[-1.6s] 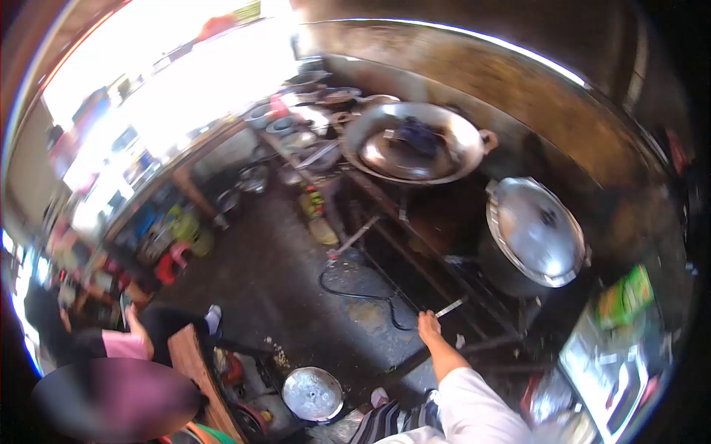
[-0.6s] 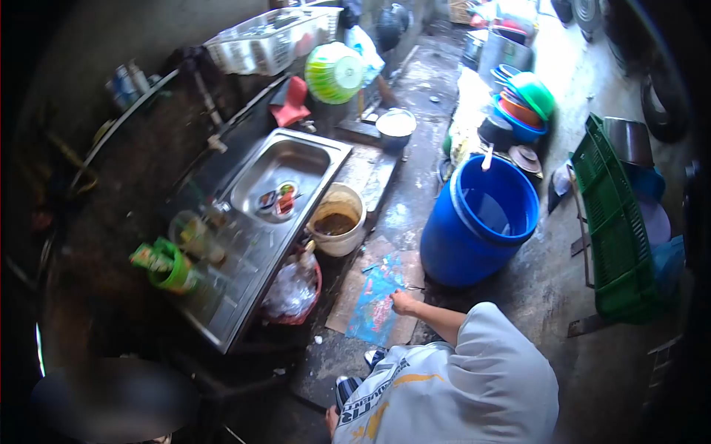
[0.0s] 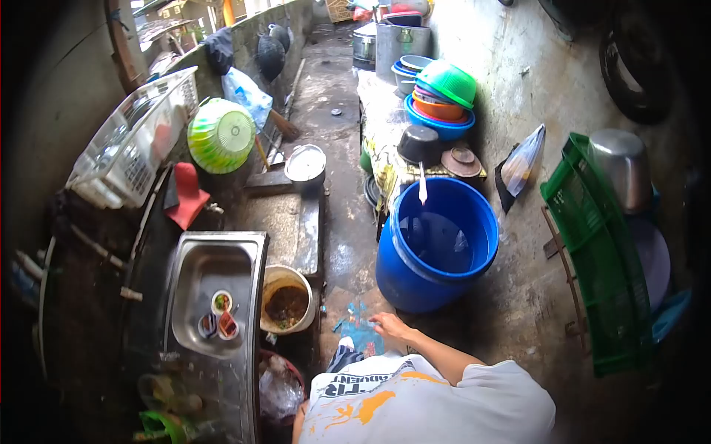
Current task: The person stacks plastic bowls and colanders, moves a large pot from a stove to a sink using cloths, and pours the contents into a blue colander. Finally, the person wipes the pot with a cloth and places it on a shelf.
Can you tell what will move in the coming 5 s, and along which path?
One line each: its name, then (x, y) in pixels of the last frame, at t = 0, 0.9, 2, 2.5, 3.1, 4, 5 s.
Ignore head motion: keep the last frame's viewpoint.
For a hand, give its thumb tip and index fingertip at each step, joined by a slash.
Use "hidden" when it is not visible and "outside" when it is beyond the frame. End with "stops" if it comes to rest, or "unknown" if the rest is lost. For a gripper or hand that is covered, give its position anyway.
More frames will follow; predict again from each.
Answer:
green plastic colander: (448, 83) (448, 83) (464, 49) (455, 69) (445, 82) stops
light blue plastic basin: (435, 94) (435, 94) (444, 76) (380, 52) (360, 66) (360, 60) (363, 81)
faded blue plastic colander: (409, 72) (409, 72) (409, 72) (409, 72) (409, 72) (409, 72) (420, 85)
left hand: (309, 393)/(316, 394) (353, 122)/(358, 129) (417, 69)/(415, 69) (352, 54)/(353, 54) (354, 70)/(356, 67) (336, 59)/(333, 58) (341, 74)/(339, 72)
right hand: (375, 328)/(370, 321) (442, 97)/(442, 91) (451, 54)/(453, 51) (443, 72)/(445, 69) (429, 84)/(434, 77) (380, 66)/(383, 67) (435, 77)/(435, 78)

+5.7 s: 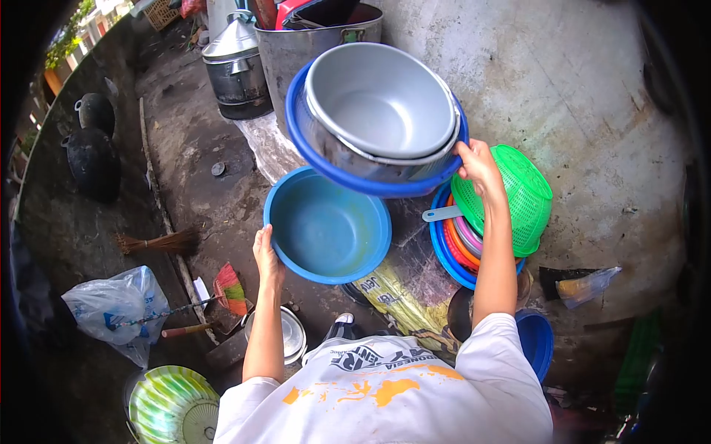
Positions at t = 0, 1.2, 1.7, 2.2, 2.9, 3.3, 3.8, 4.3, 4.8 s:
faded blue plastic colander: (375, 139) (320, 254) (323, 230) (319, 234) (326, 228) (327, 222) (326, 223) (323, 238) (326, 231)
gray bowl nested in a metal pot: (381, 104) (332, 181) (412, 116) (407, 127) (403, 125) (403, 125) (390, 113) (325, 212) (320, 212)
left hand: (268, 226)/(272, 232) (271, 252)/(269, 240) (272, 264)/(266, 247) (271, 275)/(265, 257) (276, 265)/(275, 255) (280, 257)/(272, 238) (274, 248)/(275, 231) (262, 234)/(278, 232) (259, 244)/(272, 239)
right hand: (455, 145)/(451, 153) (395, 181)/(400, 172) (450, 135)/(455, 139) (436, 143)/(454, 139) (398, 171)/(408, 172) (421, 140)/(422, 142) (447, 143)/(440, 142) (384, 224)/(394, 223) (391, 219)/(399, 215)

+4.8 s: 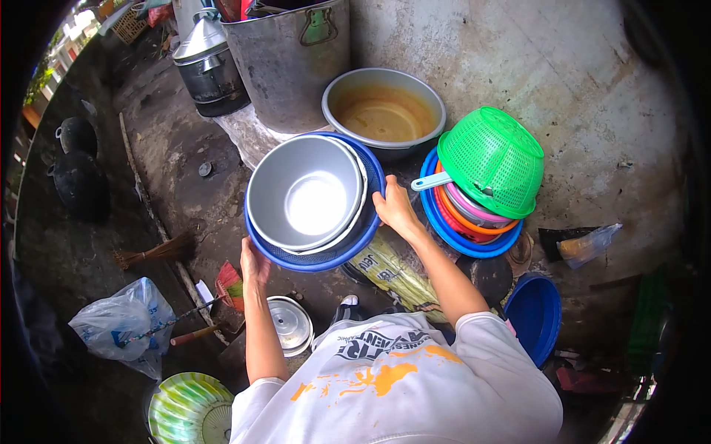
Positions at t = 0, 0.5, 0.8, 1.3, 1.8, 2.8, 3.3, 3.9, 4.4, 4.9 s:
light blue plastic basin: hidden (313, 214) (296, 240) (275, 219) (327, 381) outside outside outside hidden hidden
faded blue plastic colander: (315, 213) (363, 109) (389, 114) (415, 128) stops
gray bowl nested in a metal pot: (306, 194) (365, 67) (389, 86) (394, 92) stops
left hand: (250, 235)/(261, 229) (270, 254)/(261, 247) (247, 278)/(238, 270) (227, 266)/(216, 256) unknown
right hand: (379, 192)/(387, 186) (440, 106)/(442, 111) (430, 116)/(444, 118) (431, 115)/(435, 119) unknown

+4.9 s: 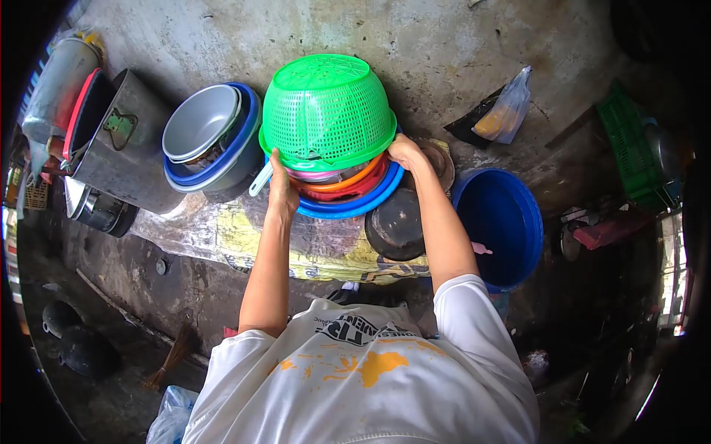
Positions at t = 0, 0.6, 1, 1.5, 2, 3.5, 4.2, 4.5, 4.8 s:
green plastic colander: (327, 111) (318, 109) (280, 80) (193, 101) (184, 118) stops
stack of orange, pink and metal bowls and strainers: (330, 175) (330, 175) (330, 175) (330, 175) (330, 175) (329, 116) (238, 193) (202, 244) (198, 249)
red plastic colander nested in a metal bowl: (347, 191) (347, 191) (347, 191) (347, 191) (347, 191) (347, 191) (335, 151) (328, 149) (328, 146)
left hand: (273, 149)/(292, 147) (269, 154)/(288, 150) (266, 157)/(286, 150) (291, 165)/(297, 162) (302, 175)/(301, 166) (296, 149)/(297, 148) (201, 278)/(199, 260) (185, 321)/(181, 305) (182, 322)/(178, 309)
right hand: (381, 141)/(378, 140) (394, 118)/(393, 126) (376, 71)/(367, 87) (249, 84)/(256, 94) (388, 118)/(389, 122) (397, 137)/(391, 124) (372, 129)/(378, 128) (371, 127)/(377, 125) (368, 120)/(375, 110)

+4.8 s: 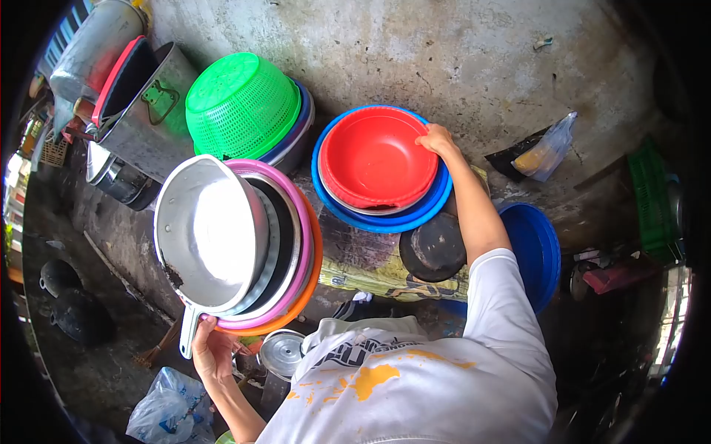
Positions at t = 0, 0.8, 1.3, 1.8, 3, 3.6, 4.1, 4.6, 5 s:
stack of orange, pink and metal bowls and strainers: (233, 244) (424, 104) (474, 118) (519, 123) (434, 115) (386, 137) (390, 148) hidden hidden
red plastic colander nested in a metal bowl: (378, 159) (410, 196) (436, 192) (465, 177) (400, 183) (386, 200) (392, 210) hidden hidden
bright blue plastic colander: (381, 219) (381, 219) (381, 219) (382, 166) (255, 256) (226, 279) (241, 246) (508, 385) (574, 398)
left hand: (211, 321)/(207, 306) (346, 121)/(348, 116) (383, 153)/(385, 148) (331, 173)/(321, 168) (166, 268)/(149, 265) (135, 312)/(108, 284) (105, 305)/(79, 281) unknown
right hand: (420, 140)/(427, 131) (473, 147)/(468, 145) (510, 169)/(509, 160) (537, 178)/(539, 174) (469, 157)/(463, 158) (436, 168)/(445, 173) (448, 180)/(449, 177) unknown

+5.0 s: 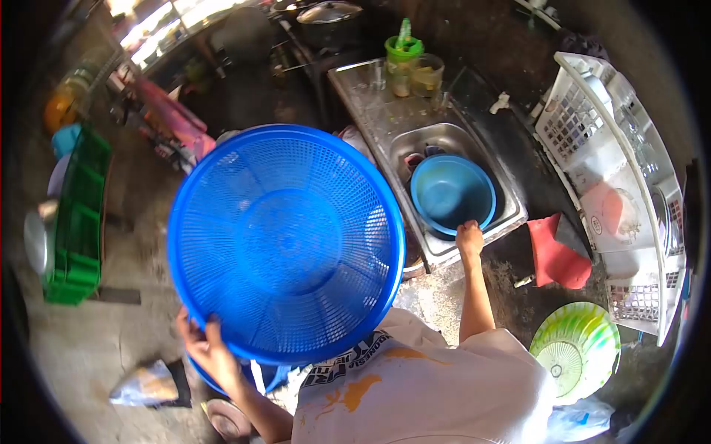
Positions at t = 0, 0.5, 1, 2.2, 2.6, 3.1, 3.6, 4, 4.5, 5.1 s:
light blue plastic basin: (452, 194) (483, 207) hidden hidden hidden hidden hidden hidden hidden hidden
bright blue plastic colander: (286, 244) (413, 149) (454, 162) (317, 94) (312, 96) (314, 99) (311, 101) (307, 103) (315, 83) (437, 150)
small gray sauce dish: (434, 152) (434, 152) (434, 152) (434, 152) (437, 150) (417, 107) (411, 100) stops
small red sauce dish: (413, 162) (413, 162) (413, 162) (413, 162) (413, 162) (413, 162) (413, 162) (419, 149) (390, 102) (391, 88)
left hand: (212, 322)/(191, 307) (353, 169)/(344, 156) (398, 137)/(395, 128) (288, 113)/(291, 112) (286, 115)/(288, 114) (288, 118)/(291, 117) (285, 120)/(287, 120) (280, 121)/(282, 121) (280, 100)/(283, 100) (385, 134)/(386, 133)
right hand: (460, 224)/(467, 225) (460, 223)/(470, 234) (470, 227)/(475, 233) (448, 168)/(447, 171) (451, 156)/(449, 158) (431, 115)/(428, 120) (431, 146)/(431, 149) (431, 153)/(429, 156) (399, 117)/(402, 123) (457, 192)/(454, 198)

